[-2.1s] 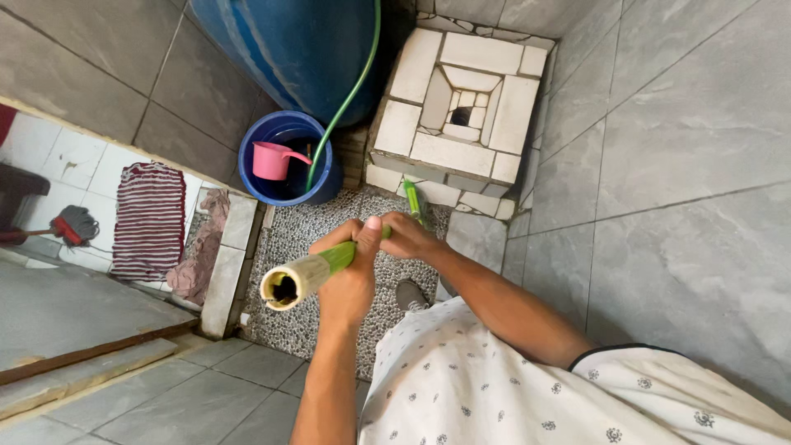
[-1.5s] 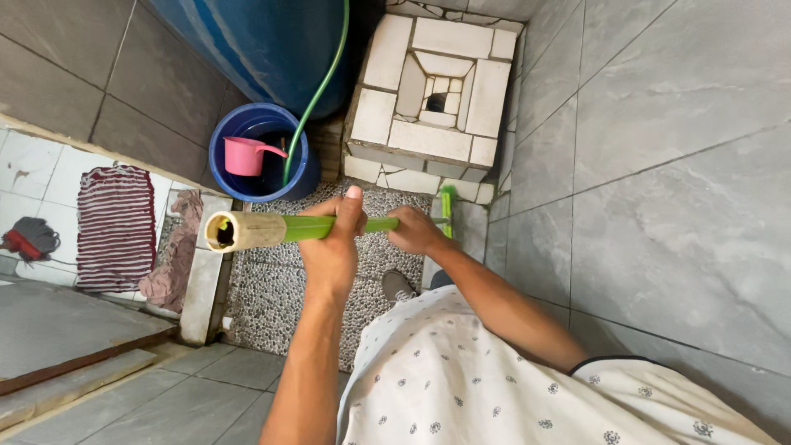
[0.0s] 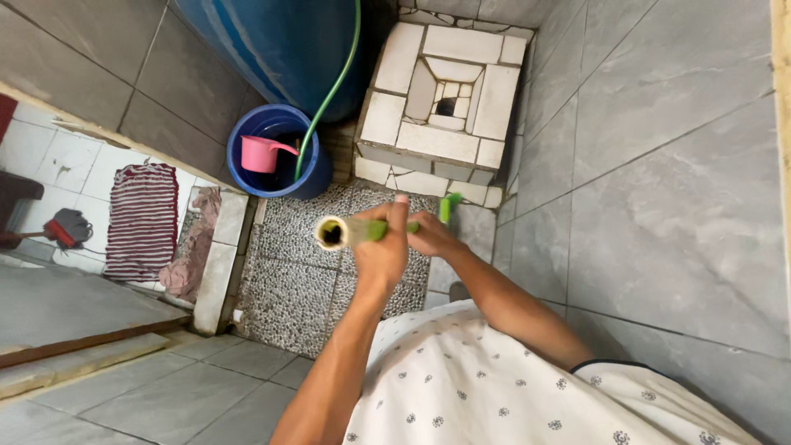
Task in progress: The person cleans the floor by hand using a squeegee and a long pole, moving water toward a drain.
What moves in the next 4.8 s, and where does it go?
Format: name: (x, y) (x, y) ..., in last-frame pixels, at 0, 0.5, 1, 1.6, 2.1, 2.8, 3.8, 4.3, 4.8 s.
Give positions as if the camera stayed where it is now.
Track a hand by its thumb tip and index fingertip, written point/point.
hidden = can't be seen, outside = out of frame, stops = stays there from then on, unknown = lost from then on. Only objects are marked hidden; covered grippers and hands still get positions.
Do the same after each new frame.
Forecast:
green long-handled floor squeegee: (377, 230) (365, 233) (355, 226) (358, 227) (358, 225) (321, 241) (308, 241) (322, 247) (324, 236)
left hand: (403, 196)/(408, 227) (330, 202)/(342, 235) (321, 192)/(330, 230) (331, 194)/(337, 229) (372, 214)/(362, 242) (331, 214)/(340, 251) (310, 213)/(305, 251) (318, 218)/(320, 250) (331, 209)/(341, 239)
right hand: (395, 232)/(404, 237) (394, 236)/(394, 232) (380, 230)/(383, 233) (375, 232)/(382, 236) (345, 234)/(342, 238) (351, 235)/(351, 232) (302, 234)/(301, 241) (308, 237)/(312, 244) (323, 227)/(335, 243)

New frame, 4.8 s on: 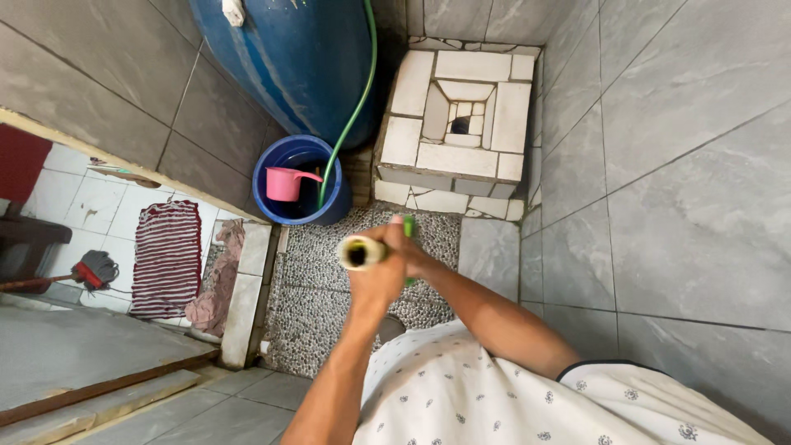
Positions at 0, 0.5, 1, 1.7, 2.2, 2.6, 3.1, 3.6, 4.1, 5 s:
green long-handled floor squeegee: (377, 251) (383, 240) (408, 236) (424, 231) (399, 218) (448, 219) (432, 226) (435, 242) (409, 234) (425, 217)
left hand: (397, 221)/(407, 250) (359, 198)/(373, 234) (397, 197)/(405, 233) (408, 192)/(422, 222) (431, 193)/(436, 216) (469, 212)/(462, 229) (457, 209)/(463, 225) (423, 201)/(432, 234) (438, 205)/(443, 236) (450, 195)/(448, 213)
right hand: (368, 244)/(379, 259) (411, 254)/(412, 257) (421, 246)/(423, 251) (439, 239)/(440, 241) (428, 236)/(430, 234) (419, 229)/(419, 223) (417, 241)/(420, 235) (433, 251)/(435, 253) (425, 240)/(425, 236) (406, 237)/(403, 239)

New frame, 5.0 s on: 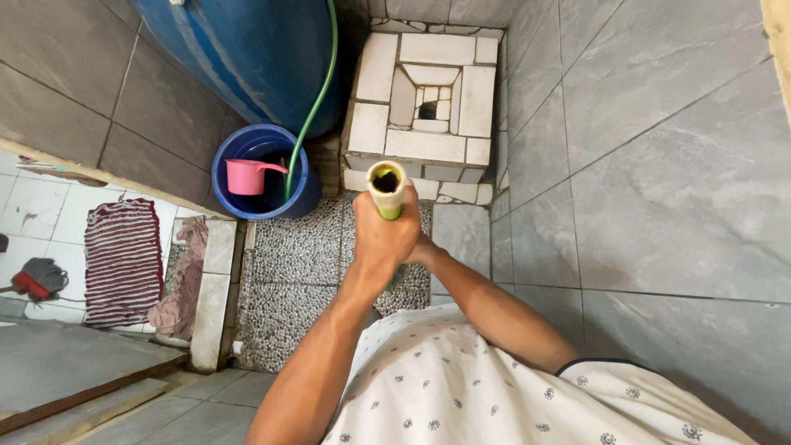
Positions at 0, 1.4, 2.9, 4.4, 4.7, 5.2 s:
green long-handled floor squeegee: (389, 210) (406, 198) (399, 206) (386, 225) (386, 217) (406, 223)
left hand: (411, 187)/(410, 206) (429, 175)/(429, 198) (428, 183)/(423, 216) (415, 204)/(420, 229) (417, 203)/(415, 227) (426, 223)/(423, 234)
right hand: (372, 231)/(370, 233) (388, 225)/(386, 221) (414, 219)/(423, 226) (387, 231)/(387, 223) (389, 230)/(391, 225) (396, 215)/(390, 214)

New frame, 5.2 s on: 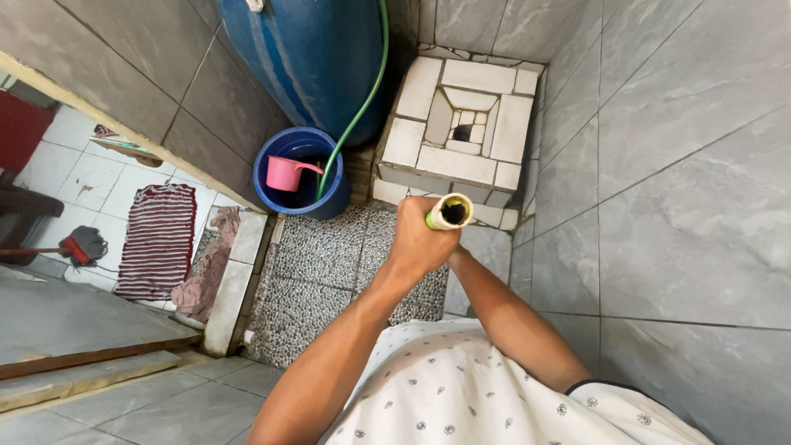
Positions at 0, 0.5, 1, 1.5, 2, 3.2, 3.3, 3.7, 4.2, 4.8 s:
green long-handled floor squeegee: (435, 219) (413, 224) (414, 222) (433, 224) (436, 234) (377, 199) (404, 213) (412, 204) (425, 214) (380, 212)
left hand: (457, 213)/(452, 223) (437, 201)/(439, 229) (402, 184)/(412, 215) (461, 206)/(451, 227) (461, 214)/(449, 240) (392, 175)/(397, 209) (419, 190)/(417, 215) (425, 189)/(423, 208) (434, 199)/(434, 213) (388, 188)/(389, 209)
right hand: (425, 215)/(419, 214) (416, 233)/(410, 234) (427, 232)/(431, 235) (446, 206)/(411, 213) (418, 229)/(407, 232) (407, 234)/(419, 231) (397, 228)/(397, 226) (397, 222)/(395, 213) (381, 220)/(386, 218) (383, 222)/(377, 224)

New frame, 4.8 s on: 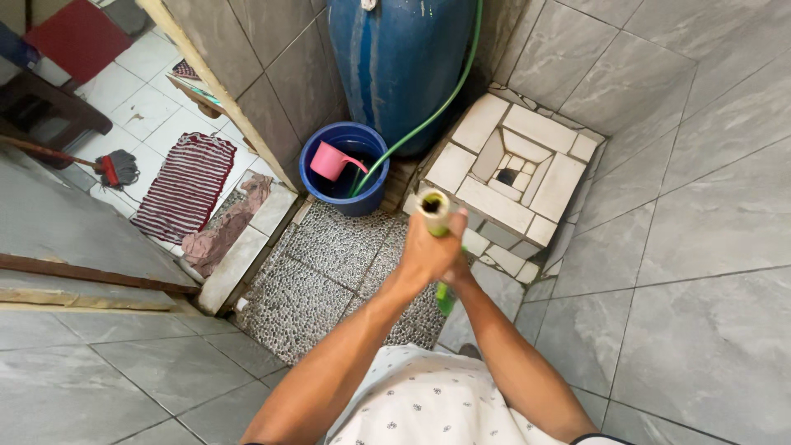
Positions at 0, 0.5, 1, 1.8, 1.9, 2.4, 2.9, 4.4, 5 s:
green long-handled floor squeegee: (438, 227) (454, 223) (457, 248) (455, 255) (454, 255) (466, 206) (476, 238) (485, 243) (511, 264)
left hand: (467, 209)/(458, 228) (498, 214)/(474, 233) (500, 225)/(467, 257) (478, 183)/(464, 221) (461, 186)/(455, 225) (501, 193)/(489, 216) (545, 235)/(525, 245) (503, 172)/(496, 201) (544, 202)/(534, 226)
right hand: (429, 237)/(420, 237) (444, 232)/(452, 226) (443, 241)/(435, 239) (441, 261)/(449, 258) (437, 264)/(439, 263) (436, 260)/(446, 269) (418, 249)/(424, 259) (471, 261)/(476, 259) (485, 258)/(496, 255)

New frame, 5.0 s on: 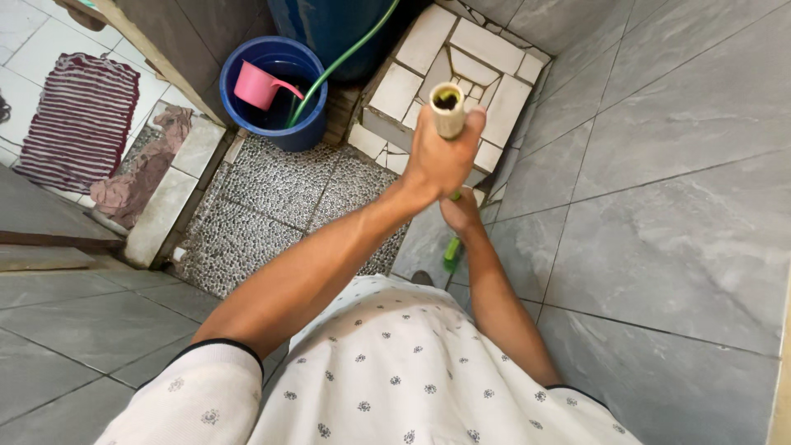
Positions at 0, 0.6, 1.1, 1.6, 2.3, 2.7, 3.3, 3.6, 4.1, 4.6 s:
green long-handled floor squeegee: (452, 185) (459, 197) (447, 191) (479, 135) (422, 185) (410, 175) (409, 185) (405, 179) (446, 121) (446, 133)
left hand: (483, 108)/(472, 137) (499, 115)/(484, 146) (478, 110)/(468, 140) (510, 138)/(494, 160) (457, 100)/(449, 128) (519, 163)/(497, 173) (512, 179)/(493, 190) (431, 93)/(423, 123) (482, 120)/(464, 138) (478, 128)/(457, 147)
right hand: (429, 184)/(440, 181) (431, 191)/(446, 178) (427, 189)/(430, 184) (404, 179)/(407, 176) (394, 177)/(395, 170) (373, 181)/(381, 191) (360, 186)/(369, 196) (387, 186)/(395, 198) (369, 171)/(371, 166) (366, 174)/(362, 168)

